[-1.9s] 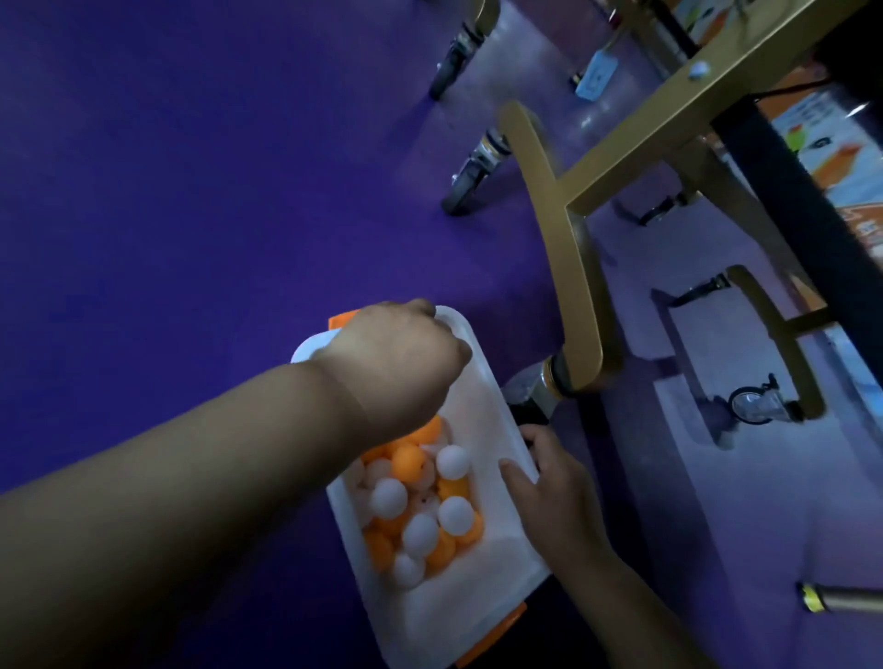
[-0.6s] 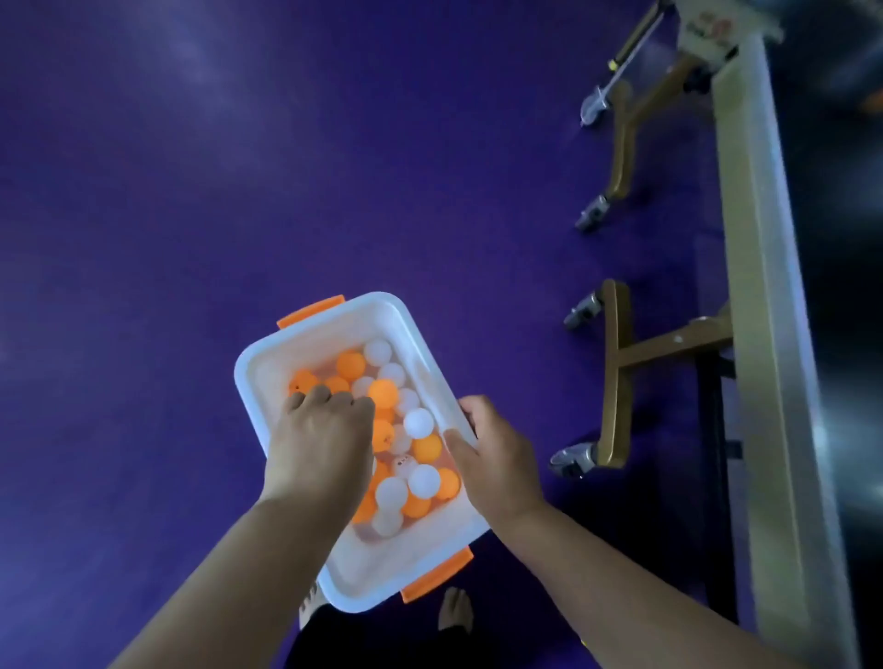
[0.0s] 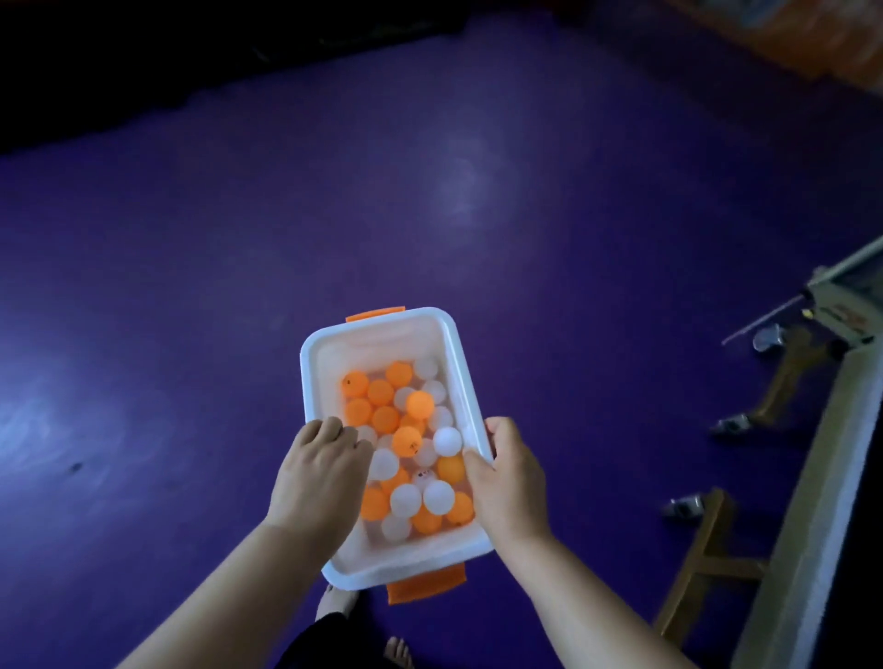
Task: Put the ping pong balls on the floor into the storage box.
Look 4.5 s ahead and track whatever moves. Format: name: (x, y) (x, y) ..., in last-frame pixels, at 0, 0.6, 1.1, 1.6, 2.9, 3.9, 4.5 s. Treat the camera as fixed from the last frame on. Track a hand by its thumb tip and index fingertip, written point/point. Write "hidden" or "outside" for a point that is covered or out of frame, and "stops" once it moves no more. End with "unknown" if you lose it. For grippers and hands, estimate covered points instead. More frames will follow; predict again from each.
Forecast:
white storage box with orange latches: (400, 448) outside outside outside outside outside outside
left hand: (342, 468)/(348, 487) outside outside unknown
right hand: (468, 444)/(474, 434) (94, 599)/(89, 585) outside outside outside outside outside

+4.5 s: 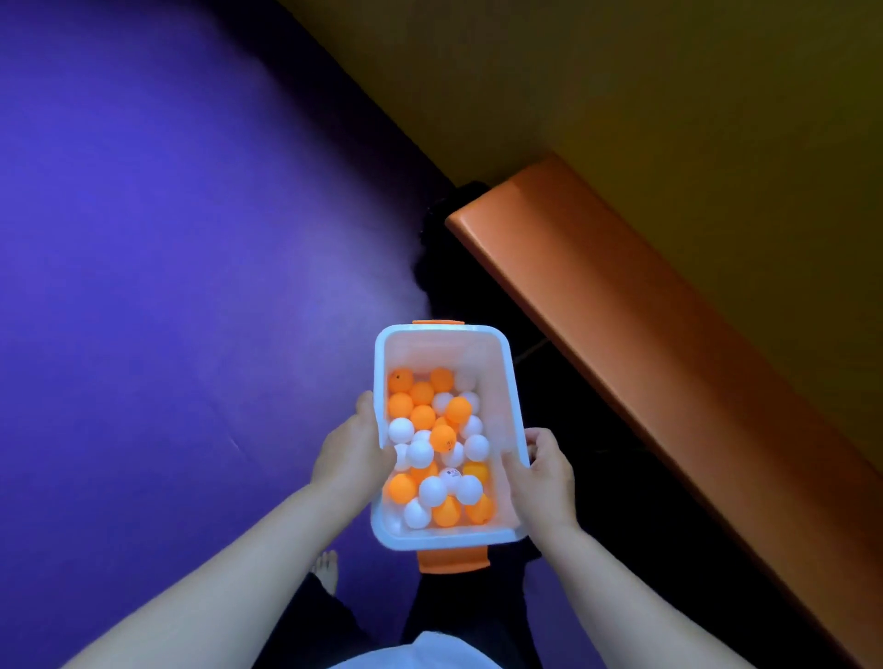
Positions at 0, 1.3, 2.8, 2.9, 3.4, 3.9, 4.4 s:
white storage box with orange latches: (448, 436) (418, 366) (267, 558) (269, 575) (275, 600) (224, 631) outside
white ping pong ball: hidden hidden hidden hidden (239, 570) outside hidden
left hand: (390, 432)/(382, 411) (404, 385)/(393, 376) (277, 597)/(265, 601) (283, 609)/(271, 617) (297, 618)/(293, 631) (257, 654)/(250, 664) outside
right hand: (506, 446)/(511, 444) (459, 342)/(456, 336) (219, 513)/(225, 515) (216, 527)/(225, 523) (251, 543)/(240, 545) (201, 636)/(178, 645) outside

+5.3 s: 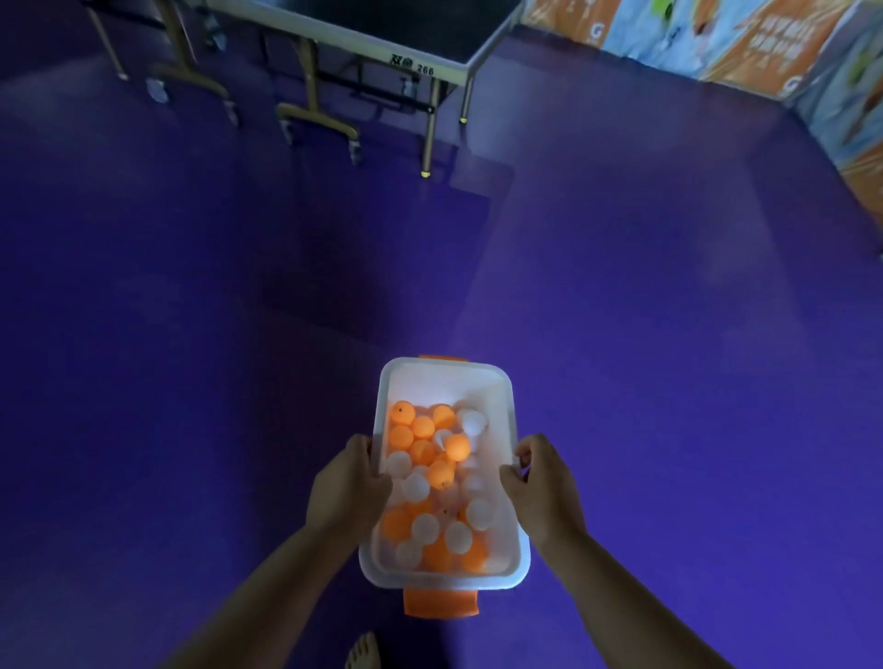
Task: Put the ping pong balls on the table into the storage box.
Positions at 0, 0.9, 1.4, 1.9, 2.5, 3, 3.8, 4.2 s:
white storage box with orange latches: (444, 473) (357, 217) (255, 126) (253, 60) (222, 8) outside outside outside
left hand: (383, 469)/(381, 452) (313, 230)/(309, 225) (212, 131)/(203, 125) (219, 55)/(214, 52) (193, 3)/outside outside outside outside
right hand: (509, 468)/(520, 466) (395, 203)/(400, 192) (292, 116)/(291, 106) (284, 55)/(284, 45) (246, 6)/outside outside outside outside

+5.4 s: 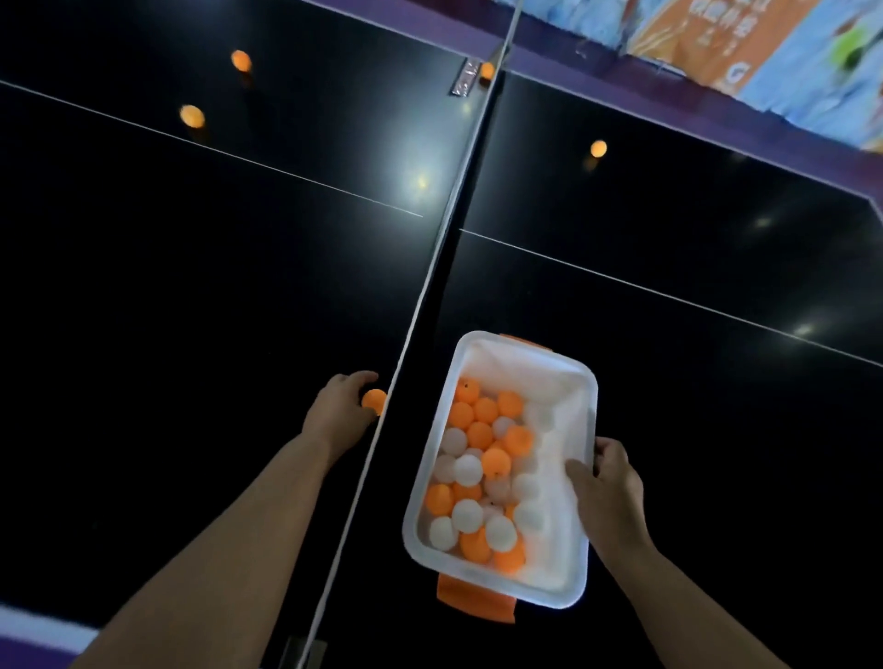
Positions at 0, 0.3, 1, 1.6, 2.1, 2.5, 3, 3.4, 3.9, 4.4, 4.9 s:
white storage box with orange latches: (505, 469) (500, 467) (580, 518) outside outside outside outside outside outside outside outside
left hand: (379, 404)/(374, 373) (379, 396)/(371, 373) (558, 418)/(563, 381) outside outside outside outside outside outside outside outside
right hand: (572, 459)/(581, 446) (564, 462)/(574, 449) (661, 521)/(670, 506) outside outside outside outside outside outside outside outside

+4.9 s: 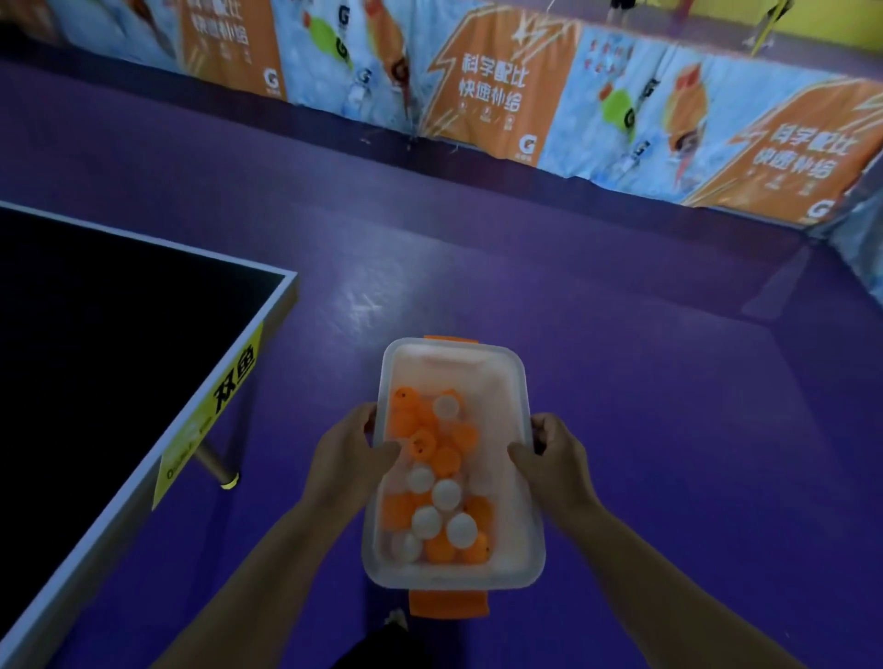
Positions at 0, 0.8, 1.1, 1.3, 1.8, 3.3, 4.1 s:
white storage box with orange latches: (454, 463) (403, 211) (354, 176) (316, 150) (234, 118) outside outside
left hand: (399, 438)/(388, 406) (374, 197)/(367, 185) (324, 170)/(309, 165) (285, 149)/(275, 142) (204, 118)/(193, 115) outside outside
right hand: (510, 442)/(519, 424) (431, 202)/(434, 194) (375, 164)/(375, 157) (336, 138)/(335, 128) (251, 105)/(253, 101) outside outside

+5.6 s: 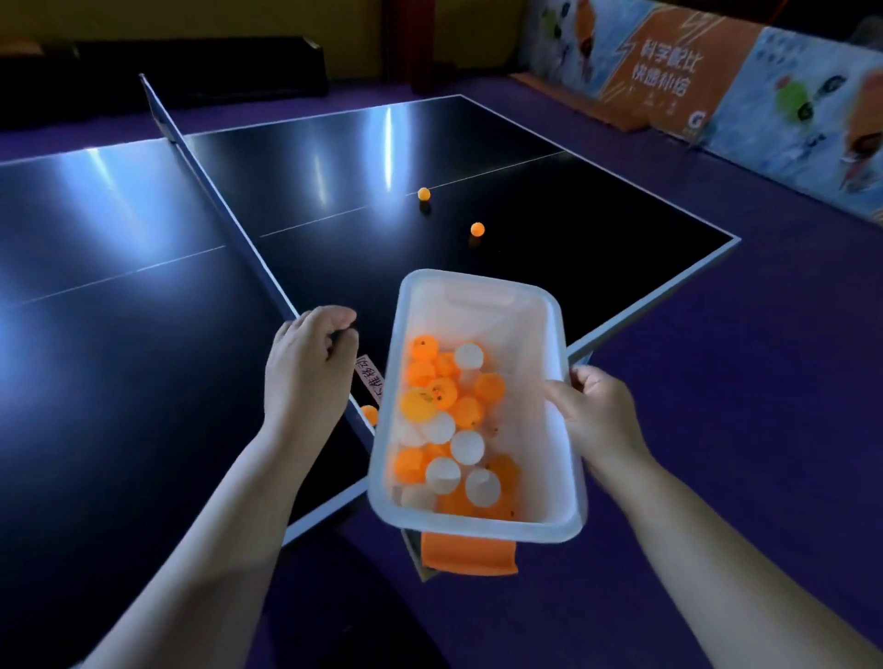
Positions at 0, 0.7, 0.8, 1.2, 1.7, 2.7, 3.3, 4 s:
white storage box with orange latches: (477, 407) (566, 399) (565, 383) (562, 332) (588, 284) (580, 214) (547, 199) (532, 192)
orange ping pong ball: (368, 415) hidden hidden hidden (564, 265) hidden hidden hidden
orange ping pong ball: (477, 229) (477, 229) (477, 229) (477, 229) (477, 229) (477, 227) (513, 183) hidden
left hand: (343, 329)/(354, 313) (396, 402)/(400, 396) (394, 407)/(395, 391) (395, 396)/(388, 385) (572, 237)/(569, 228) (495, 207)/(488, 201) (528, 156)/(516, 152) (448, 185)/(443, 184)
right hand: (545, 388)/(551, 402) (611, 374)/(617, 385) (606, 357)/(612, 367) (593, 306)/(596, 311) (608, 259)/(613, 263) (600, 196)/(604, 200) (566, 182)/(569, 184) (550, 179)/(553, 179)

